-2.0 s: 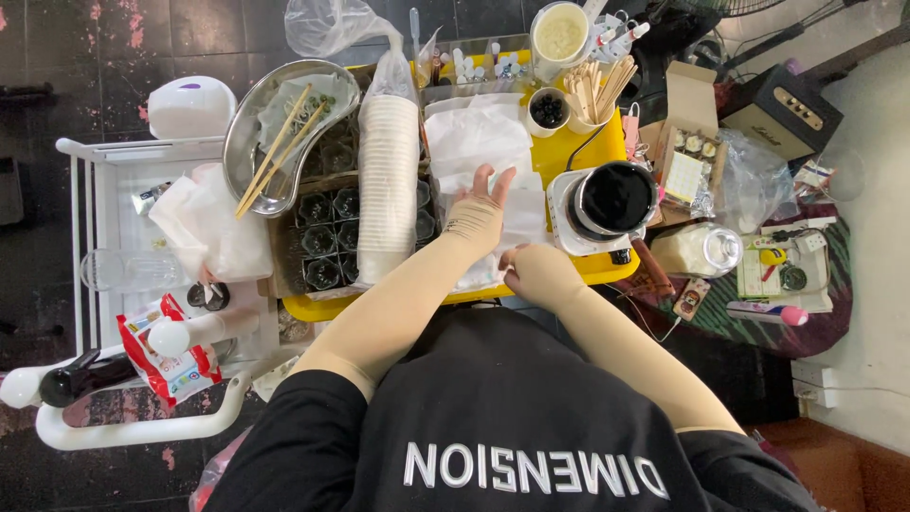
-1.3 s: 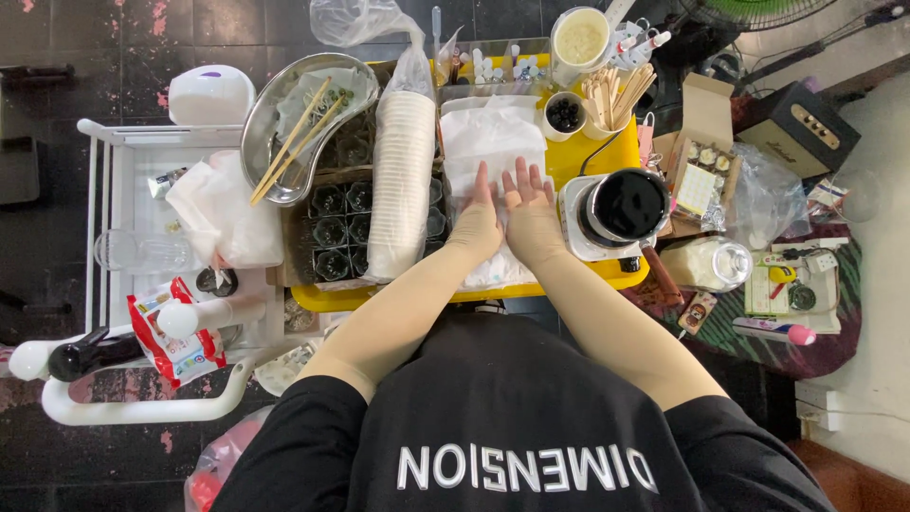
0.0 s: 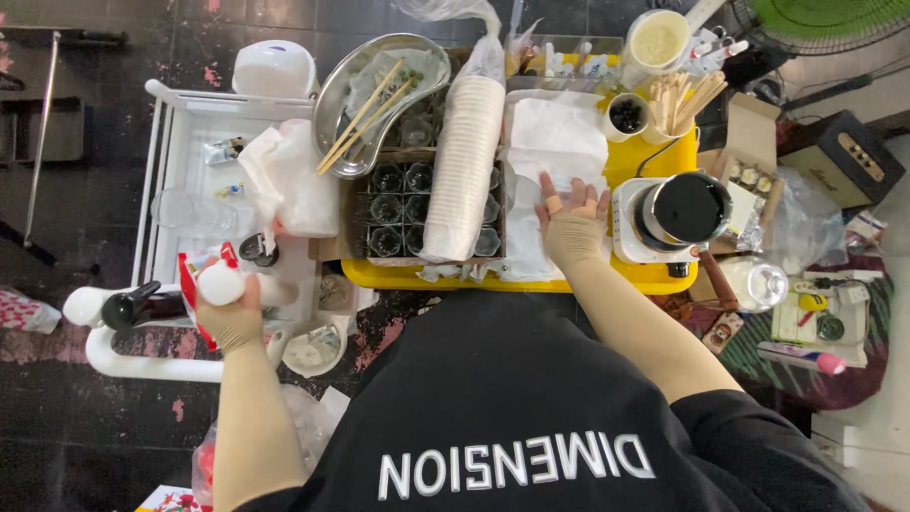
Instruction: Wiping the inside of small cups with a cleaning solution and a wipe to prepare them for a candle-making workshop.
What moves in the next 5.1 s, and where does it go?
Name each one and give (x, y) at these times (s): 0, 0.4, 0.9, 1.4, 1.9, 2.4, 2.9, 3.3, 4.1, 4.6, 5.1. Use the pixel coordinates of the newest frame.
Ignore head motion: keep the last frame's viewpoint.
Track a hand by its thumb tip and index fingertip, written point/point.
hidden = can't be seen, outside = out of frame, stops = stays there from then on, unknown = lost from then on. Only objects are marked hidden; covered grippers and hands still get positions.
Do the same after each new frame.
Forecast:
white spray bottle: (250, 289) (279, 321) (486, 252) (516, 231) (514, 228) (503, 233) (497, 239) (498, 235) (479, 274) (475, 278) (469, 287)
white paper towel sheet: (547, 216) (547, 216) (547, 216) (547, 216) (547, 216) (547, 217) (552, 158) (556, 157) (580, 177) (569, 170) (544, 174)
left hand: (251, 278)/(211, 259) (286, 316)/(248, 278) (547, 199)/(533, 193) (564, 162)/(531, 173) (566, 171)/(544, 158) (550, 164)/(514, 178) (536, 170)/(518, 171) (544, 171)/(527, 171) (549, 219)/(503, 222) (543, 222)/(496, 224) (537, 234)/(509, 231)
right hand: (540, 209)/(542, 175) (538, 212)/(550, 178) (535, 223)/(556, 185) (539, 227)/(556, 188) (539, 228)/(556, 190) (556, 218)/(555, 197) (513, 187)/(522, 140) (513, 201)/(512, 161) (576, 269)/(561, 251) (574, 180)/(572, 138) (561, 155)/(546, 130)

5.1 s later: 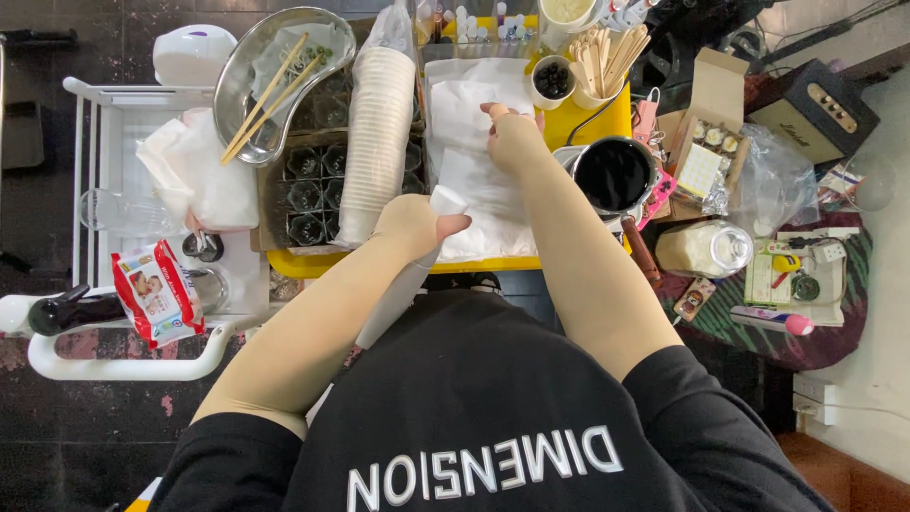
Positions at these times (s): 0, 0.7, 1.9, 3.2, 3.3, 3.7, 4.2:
white spray bottle: (404, 282) (406, 272) (416, 241) (405, 263) (404, 263) (410, 270) (424, 274)
left hand: (467, 223)/(443, 221) (467, 222)/(454, 205) (471, 176)/(426, 184) (460, 199)/(444, 189) (461, 202)/(440, 190) (478, 225)/(465, 206) (491, 225)/(450, 221)
right hand: (497, 137)/(481, 112) (471, 209)/(471, 170) (466, 224)/(463, 187) (452, 251)/(454, 202) (450, 258)/(451, 212) (481, 262)/(483, 221) (532, 268)/(522, 260)

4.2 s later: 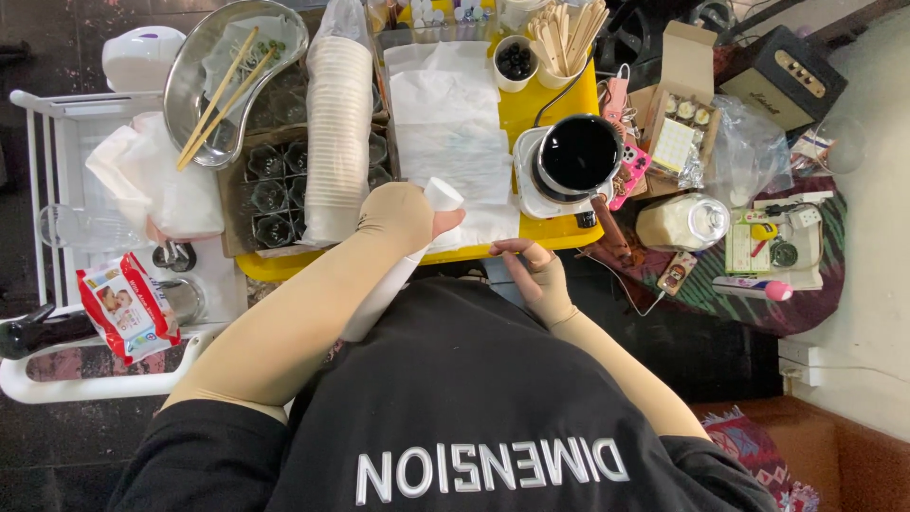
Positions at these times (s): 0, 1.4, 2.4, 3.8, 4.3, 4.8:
white spray bottle: (398, 270) (374, 277) (423, 208) (77, 381) (129, 303) (149, 291)
left hand: (461, 216)/(421, 215) (422, 207)/(399, 184) (421, 125)/(413, 131) (12, 400)/outside (130, 297)/(86, 291) (148, 287)/(97, 278)
right hand: (506, 256)/(496, 248) (415, 131)/(415, 89) (415, 255)/(429, 189) (419, 155)/(420, 112) (414, 153)/(425, 112) (416, 208)/(431, 172)

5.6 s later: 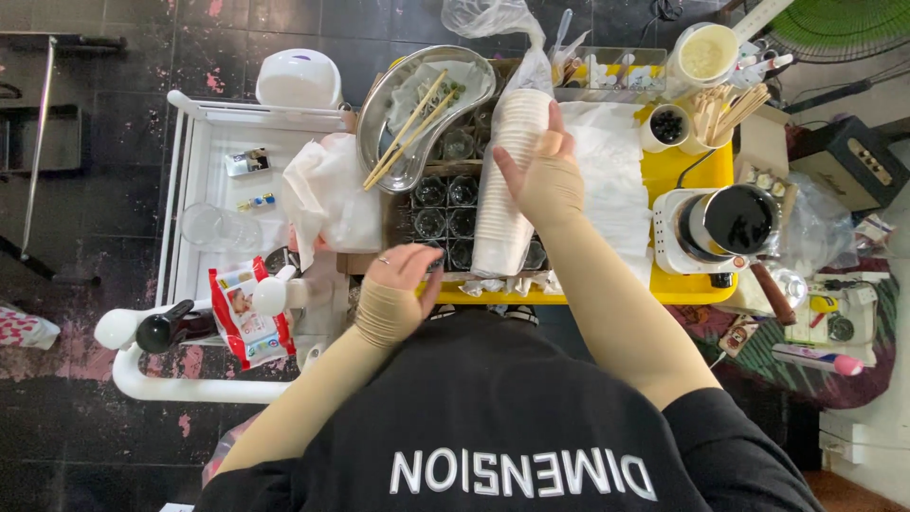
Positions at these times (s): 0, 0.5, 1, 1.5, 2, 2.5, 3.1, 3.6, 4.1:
stack of paper cups in plastic sleeve: (512, 182) (548, 169) (598, 181) (574, 206) (582, 225) (607, 244) (644, 240) (666, 245) (668, 286)
left hand: (437, 270)/(437, 252) (454, 253)/(451, 233) (562, 286)/(551, 203) (538, 309)/(533, 223) (528, 321)/(527, 234) (539, 337)/(539, 255) (595, 344)/(586, 247) (639, 354)/(621, 244) (649, 368)/(631, 245)
right hand: (496, 155)/(562, 104) (539, 160)/(618, 95) (633, 192)/(700, 107) (583, 226)/(597, 173) (644, 214)/(662, 134) (733, 256)/(701, 161) (771, 288)/(754, 155) (731, 310)/(684, 229) (762, 311)/(725, 232)

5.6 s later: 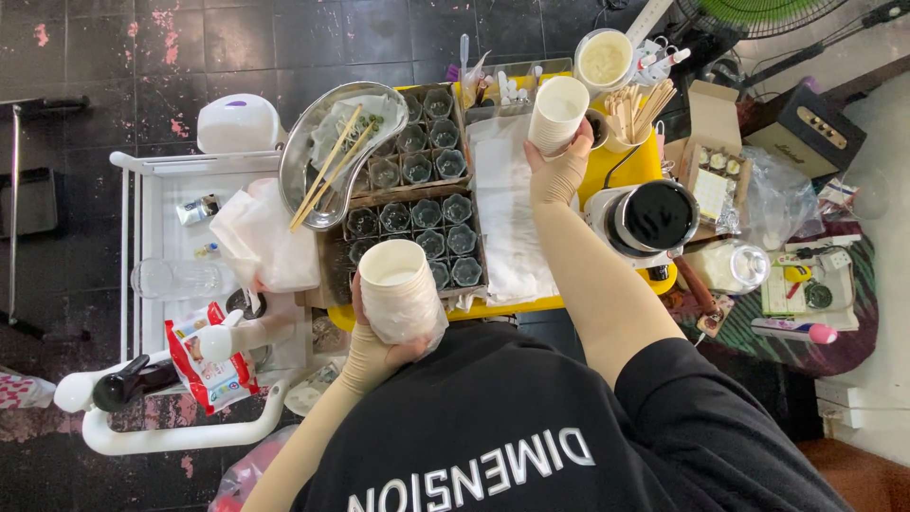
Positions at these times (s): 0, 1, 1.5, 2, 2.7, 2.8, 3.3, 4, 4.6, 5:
stack of paper cups in plastic sleeve: (401, 294) (493, 272) (505, 257) (490, 260) (518, 238) (523, 242) (542, 240) (521, 247) (514, 254) (530, 268)
left hand: (424, 356)/(359, 268) (498, 336)/(438, 233) (511, 325)/(500, 237) (509, 301)/(436, 198) (552, 298)/(506, 192) (559, 297)/(505, 192) (569, 302)/(511, 190) (560, 302)/(553, 254) (564, 309)/(555, 238) (585, 328)/(528, 210)
right hand: (524, 147)/(578, 113) (516, 300)/(509, 201) (498, 317)/(530, 218) (517, 338)/(538, 206) (534, 287)/(525, 263) (538, 297)/(528, 249) (558, 313)/(536, 228) (573, 344)/(562, 213) (544, 308)/(533, 285) (542, 308)/(551, 216)

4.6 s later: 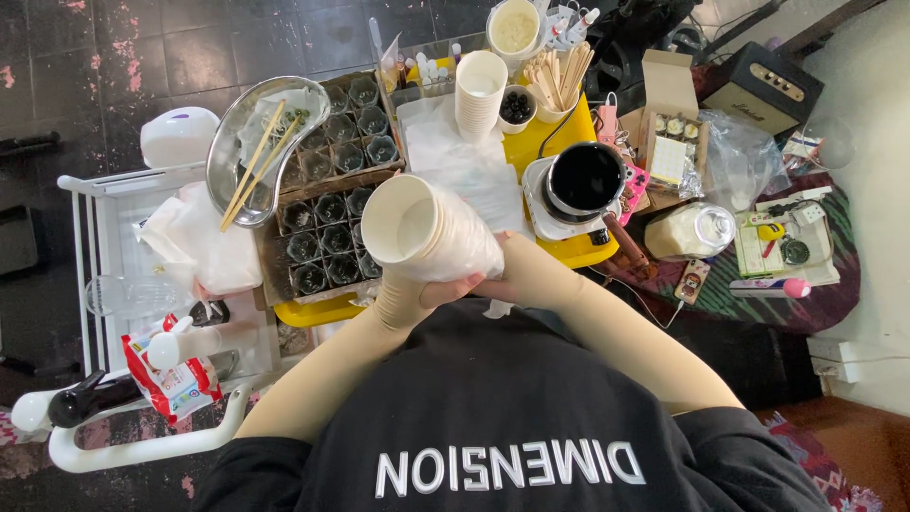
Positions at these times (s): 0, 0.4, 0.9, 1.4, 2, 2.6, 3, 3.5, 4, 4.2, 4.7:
stack of paper cups in plastic sleeve: (431, 233) (436, 244) (436, 213) (438, 215) (433, 224) (448, 241) (446, 242) (430, 247) (435, 236) (423, 246) (429, 244)
left hand: (474, 281)/(459, 211) (483, 295)/(414, 183) (479, 283)/(447, 201) (480, 293)/(457, 209) (481, 278)/(457, 210) (489, 296)/(484, 231) (431, 233)/(425, 183) (476, 287)/(450, 197) (476, 285)/(433, 188) (473, 284)/(416, 179) (479, 287)/(463, 209)
right hand: (475, 285)/(463, 264) (464, 284)/(462, 192) (484, 259)/(481, 257) (469, 264)/(463, 221) (475, 295)/(465, 212) (477, 267)/(478, 266) (468, 284)/(459, 188) (477, 268)/(484, 267) (464, 276)/(450, 214) (468, 265)/(458, 243) (474, 300)/(461, 182)

